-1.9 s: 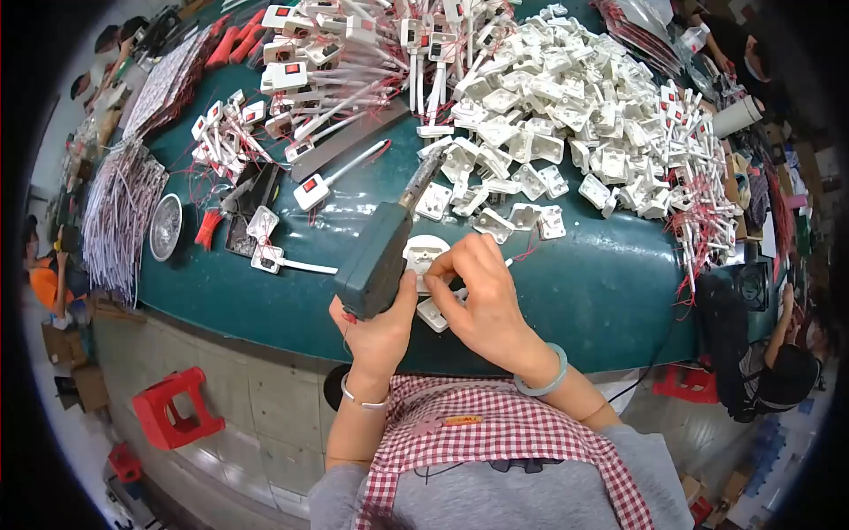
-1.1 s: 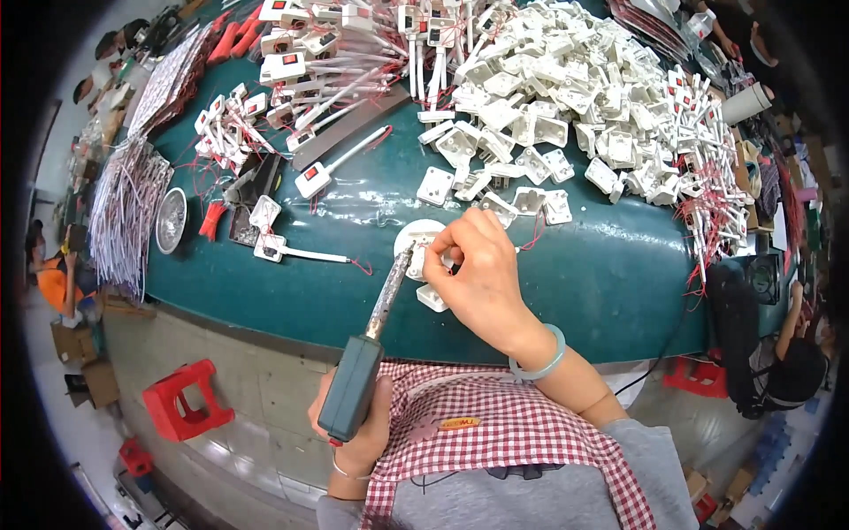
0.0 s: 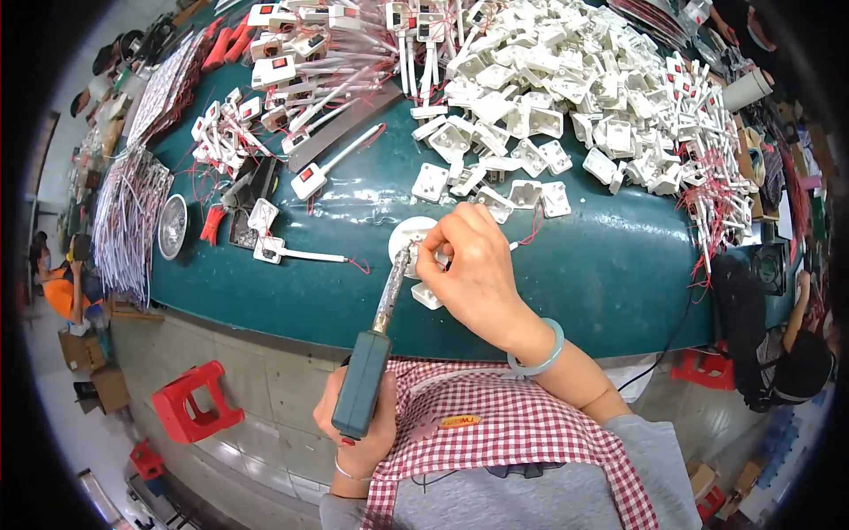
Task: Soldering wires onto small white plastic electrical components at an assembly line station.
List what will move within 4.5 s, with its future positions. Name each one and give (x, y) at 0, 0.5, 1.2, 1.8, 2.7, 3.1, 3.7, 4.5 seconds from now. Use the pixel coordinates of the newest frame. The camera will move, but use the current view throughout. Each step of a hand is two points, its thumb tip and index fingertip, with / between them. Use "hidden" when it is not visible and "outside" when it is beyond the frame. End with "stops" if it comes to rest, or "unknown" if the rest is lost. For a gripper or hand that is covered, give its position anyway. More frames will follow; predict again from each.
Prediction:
dark green soldering gun: (369, 356) (357, 363) (346, 370) (329, 370) (242, 408) (233, 410) (261, 380) (265, 370)
white switch housing with tube and red wires: (427, 294) (426, 293) (426, 292) (430, 286) (301, 270) (268, 250) stops
square white plastic cover: (415, 256) (415, 256) (415, 256) (417, 249) (305, 227) (277, 219) stops
square white plastic cover: (494, 203) (494, 203) (494, 203) (494, 203) (494, 203) (494, 203) (442, 245) (428, 245)
left hand: (388, 376)/(372, 365) (381, 382)/(362, 370) (377, 382)/(360, 378) (360, 385)/(337, 368) (277, 397)/(257, 392) (267, 398)/(246, 396) (298, 375)/(280, 364) (301, 367)/(281, 358)
right hand: (433, 250)/(441, 252) (432, 248)/(441, 251) (430, 248)/(439, 250) (434, 247)/(442, 250) (374, 285)/(372, 275) (404, 226)/(397, 206) (455, 227)/(446, 211) (437, 226)/(432, 217)

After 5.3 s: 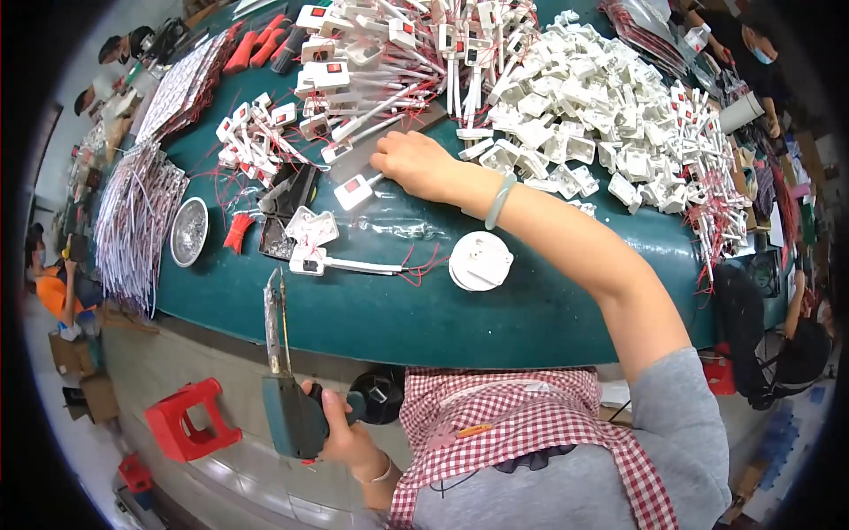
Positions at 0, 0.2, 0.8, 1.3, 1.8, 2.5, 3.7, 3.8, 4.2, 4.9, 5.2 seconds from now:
dark green soldering gun: (285, 397) (285, 393) (427, 289) (439, 289) (451, 296) (424, 243) (407, 281) (396, 306) (399, 359) (408, 358) (412, 356)
white switch housing with tube and red wires: (354, 192) (337, 163) (499, 313) (503, 310) (510, 310) (531, 296) (512, 273) (512, 273) hidden hidden hidden
left hand: (323, 391)/(298, 385) (324, 389)/(298, 382) (472, 319)/(439, 290) (481, 316)/(455, 296) (493, 317)/(471, 297) (456, 266)/(435, 256) (440, 301)/(419, 289) (429, 322)/(402, 304) (424, 376)/(402, 366) (429, 380)/(413, 367) (431, 378)/(414, 368)
right hand: (391, 172)/(383, 169) (391, 165)/(385, 159) (549, 314)/(533, 304) (508, 338)/(512, 325) (513, 298)/(510, 288) (519, 277)/(517, 271) (497, 264)/(503, 259) stops

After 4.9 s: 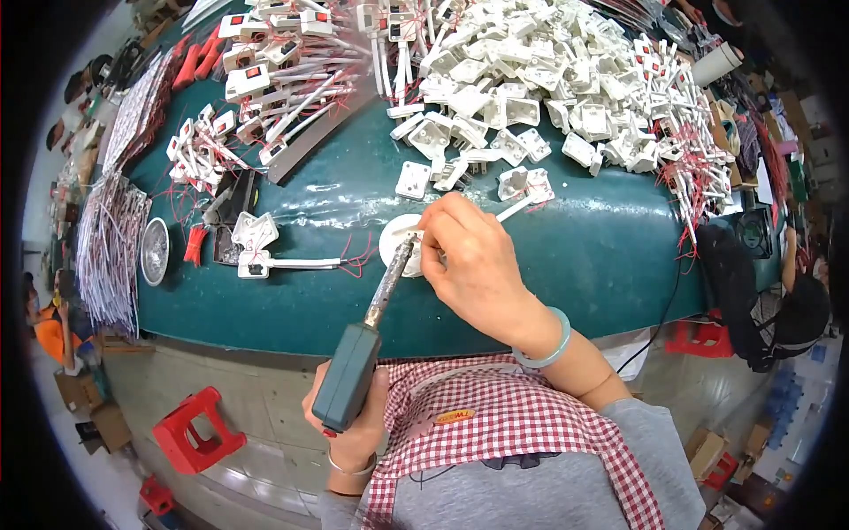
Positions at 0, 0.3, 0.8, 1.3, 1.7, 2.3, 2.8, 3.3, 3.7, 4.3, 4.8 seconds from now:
dark green soldering gun: (356, 351) (358, 350) (357, 351) (355, 347) (353, 344) (350, 344) (334, 354) (322, 337) (319, 255) (326, 202) (316, 199)
square white plastic cover: (413, 252) (413, 252) (413, 252) (413, 252) (413, 252) (413, 252) (413, 252) (413, 252) (402, 247) (388, 241) (378, 237)
left hand: (378, 372)/(361, 360) (379, 371)/(361, 361) (377, 371)/(361, 362) (375, 370)/(359, 362) (371, 369)/(354, 359) (370, 368)/(355, 363) (361, 375)/(341, 364) (352, 358)/(328, 338) (360, 275)/(339, 266) (352, 238)/(330, 241) (346, 237)/(324, 244)

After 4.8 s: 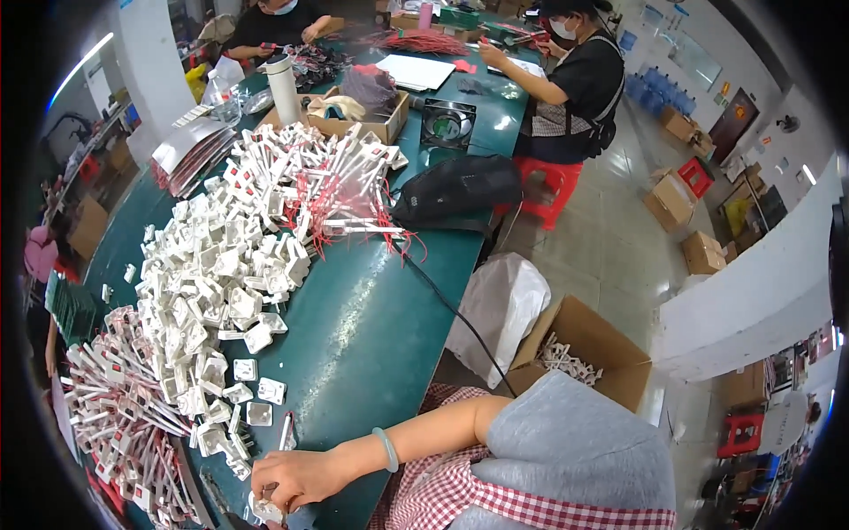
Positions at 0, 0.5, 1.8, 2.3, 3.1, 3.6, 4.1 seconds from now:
dark green soldering gun: (231, 519) (228, 514) (265, 513) (267, 516) outside outside (270, 528)
left hand: (263, 520)/outside (261, 518)/outside (283, 511)/(269, 519) (284, 511)/(268, 519) outside (312, 526)/outside (289, 514)/(277, 523)
right hand: (296, 514)/(283, 509) (266, 506)/(265, 498) (274, 492)/(269, 496) stops

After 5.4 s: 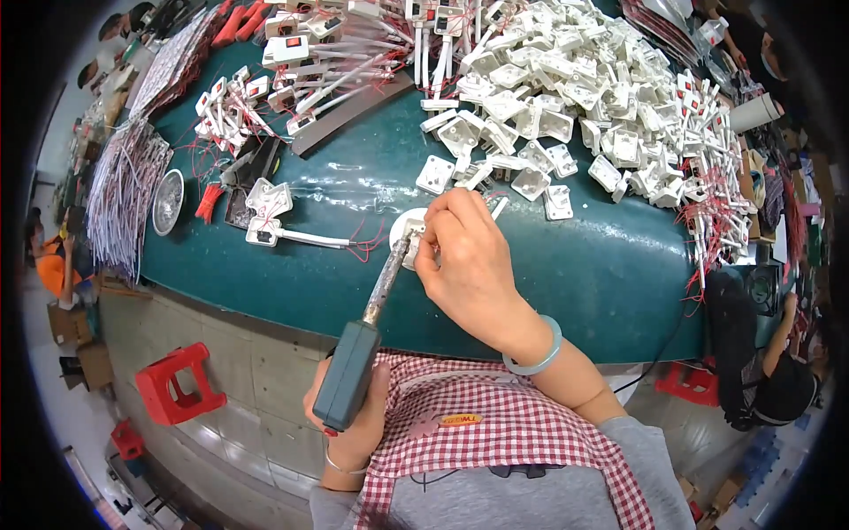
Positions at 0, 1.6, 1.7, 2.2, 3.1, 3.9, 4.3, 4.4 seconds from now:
dark green soldering gun: (356, 348) (358, 349) (343, 362) (333, 362) hidden hidden hidden hidden
left hand: (381, 368)/(364, 357) (383, 369)/(366, 361) (373, 377)/(357, 370) (366, 376)/(344, 359) (273, 297)/(248, 301) (242, 325)/(220, 329) (212, 355)/(197, 362) (207, 363)/(192, 371)
right hand: (432, 247)/(433, 226) (434, 242)/(433, 222) (434, 244)/(434, 222) (431, 242)/(431, 221) (381, 216)/(390, 208) (368, 238)/(384, 202) (216, 282)/(231, 249) (220, 260)/(228, 228)

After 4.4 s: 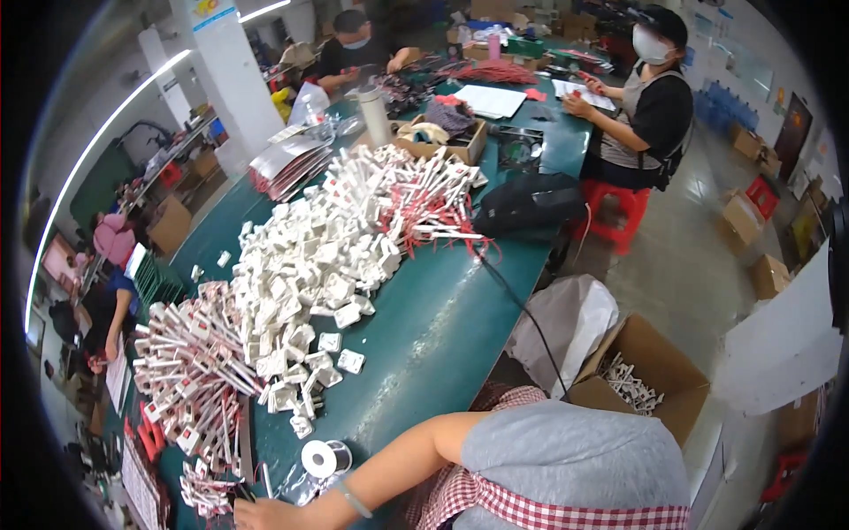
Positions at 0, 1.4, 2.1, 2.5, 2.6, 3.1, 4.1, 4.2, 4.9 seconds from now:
right hand: outside (426, 461)/(429, 467) (448, 459)/(443, 459) (433, 462)/(426, 463) (433, 462)/(424, 462) (434, 467)/(430, 463) (430, 477)/(429, 468) (430, 485)/(429, 475) (430, 526)/(428, 517)

